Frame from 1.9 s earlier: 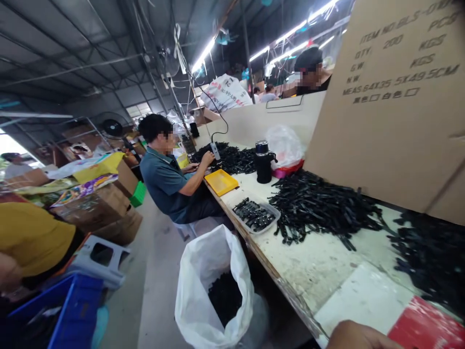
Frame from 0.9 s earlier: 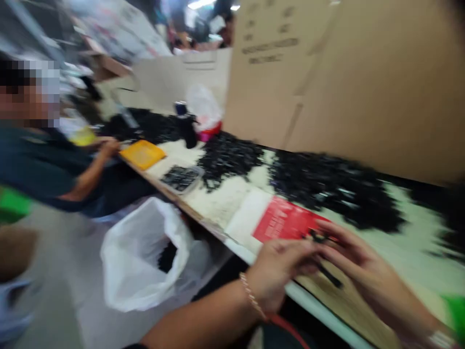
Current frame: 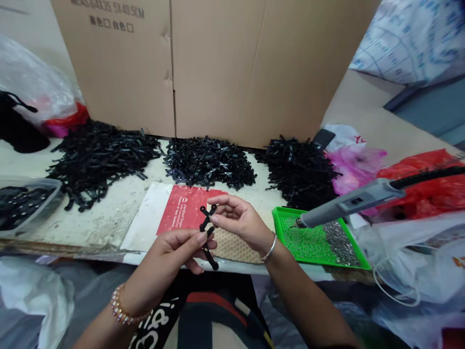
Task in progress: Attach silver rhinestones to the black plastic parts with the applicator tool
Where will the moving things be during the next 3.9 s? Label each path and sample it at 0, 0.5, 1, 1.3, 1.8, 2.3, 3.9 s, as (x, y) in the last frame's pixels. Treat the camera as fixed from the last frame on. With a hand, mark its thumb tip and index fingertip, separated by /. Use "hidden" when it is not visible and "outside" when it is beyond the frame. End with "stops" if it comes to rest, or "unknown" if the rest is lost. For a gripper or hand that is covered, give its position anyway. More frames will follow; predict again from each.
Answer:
black plastic linkage piece: (207, 235) (209, 232) (209, 234) (209, 234) (210, 234) (211, 229) (151, 260)
left hand: (208, 235)/(214, 245) (213, 232)/(219, 243) (212, 232)/(217, 240) (212, 233)/(217, 231) (214, 232)/(217, 235) (216, 227)/(217, 232) (128, 307)/(150, 276)
right hand: (212, 221)/(208, 204) (215, 216)/(211, 203) (215, 217)/(210, 204) (216, 216)/(211, 205) (215, 220)/(211, 207) (214, 219)/(213, 204) (162, 283)/(181, 249)

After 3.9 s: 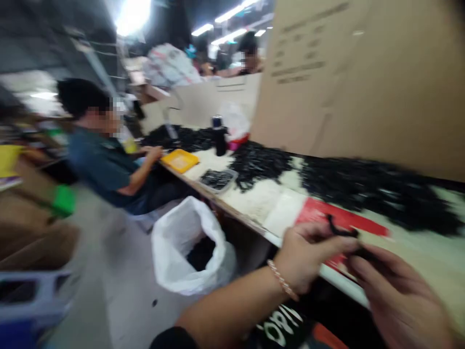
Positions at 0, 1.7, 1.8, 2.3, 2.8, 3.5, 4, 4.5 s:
black plastic linkage piece: (344, 236) hidden hidden hidden outside outside outside outside

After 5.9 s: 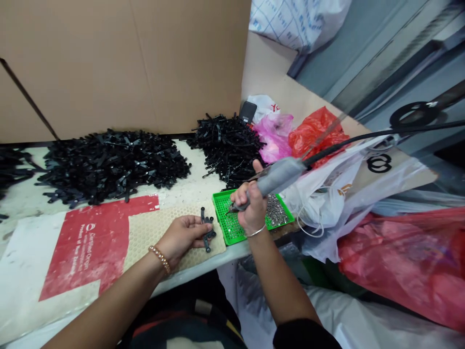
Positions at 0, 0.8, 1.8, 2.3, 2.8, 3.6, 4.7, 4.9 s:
grey electric applicator tool: (272, 180) (255, 178) (239, 177) (268, 192) (256, 186) (258, 188) (261, 193) (262, 193)
right hand: (250, 184)/(247, 171) (232, 181)/(226, 176) (216, 187)/(213, 183) (246, 195)/(243, 189) (234, 192)/(232, 187) (239, 190)/(238, 184) (235, 198)/(226, 192) (235, 199)/(227, 193)

